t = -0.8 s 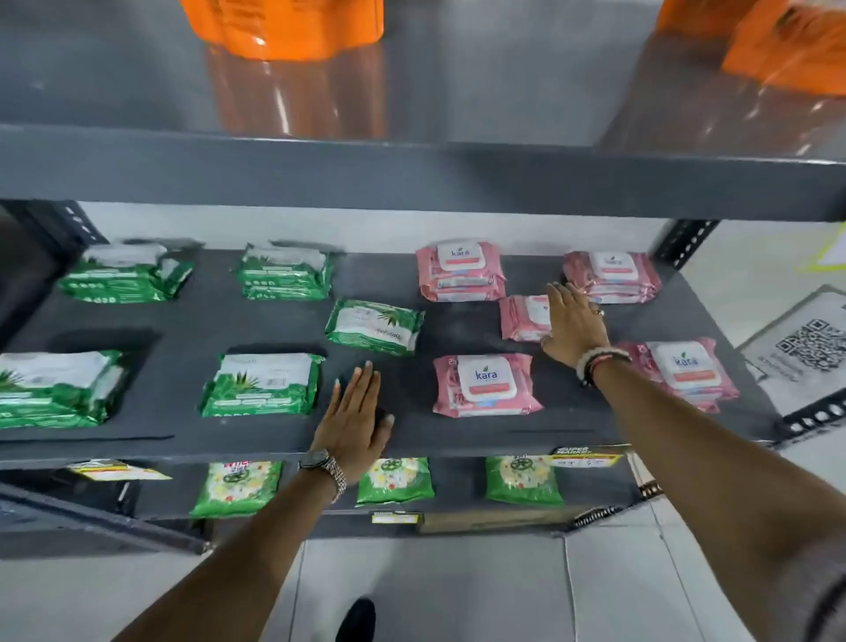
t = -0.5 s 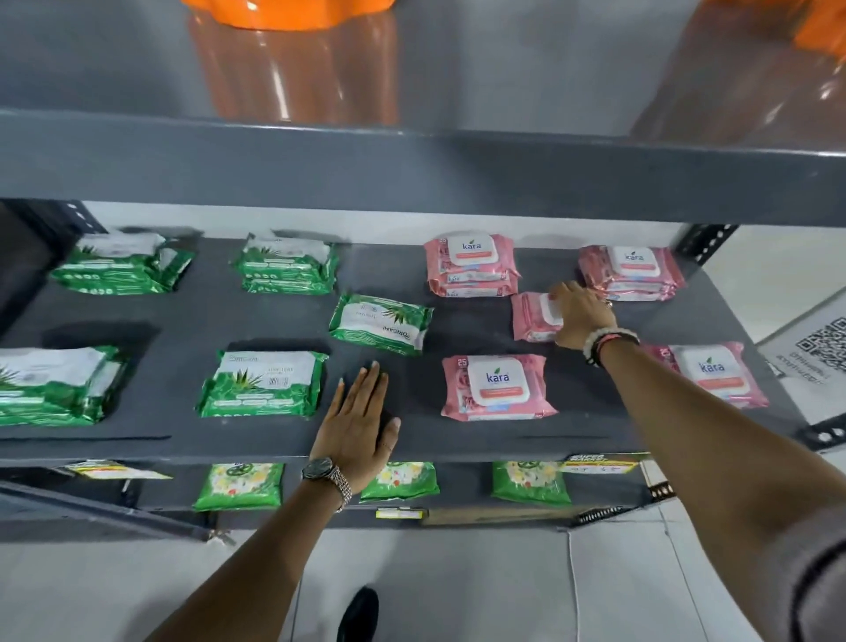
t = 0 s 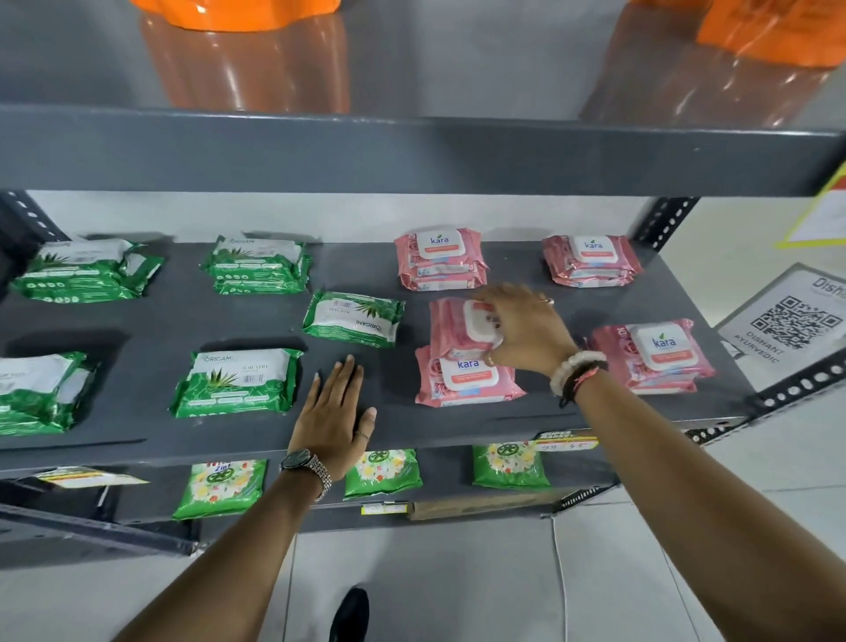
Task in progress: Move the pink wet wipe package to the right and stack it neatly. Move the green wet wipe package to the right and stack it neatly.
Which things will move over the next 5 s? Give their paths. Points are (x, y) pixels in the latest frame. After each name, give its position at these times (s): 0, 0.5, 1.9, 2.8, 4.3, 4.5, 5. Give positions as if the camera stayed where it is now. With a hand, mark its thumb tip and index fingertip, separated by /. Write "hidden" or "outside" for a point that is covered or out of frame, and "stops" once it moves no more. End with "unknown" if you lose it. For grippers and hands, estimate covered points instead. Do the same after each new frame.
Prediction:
pink wet wipe package: (476, 326) (466, 356) (465, 356) (475, 355) stops
green wet wipe package: (353, 318) (353, 318) (353, 318) (344, 316) (220, 376) (224, 374) (211, 368)
left hand: (371, 407)/(357, 366) (372, 407)/(356, 364) (369, 407)/(356, 365) (161, 415)/(150, 377) (165, 428)/(156, 387) stops
right hand: (487, 358)/(477, 301) (475, 384)/(459, 318) (468, 387)/(457, 323) (338, 347)/(355, 290) (261, 355)/(187, 337) (263, 359)/(197, 347) (200, 390)/(226, 334)

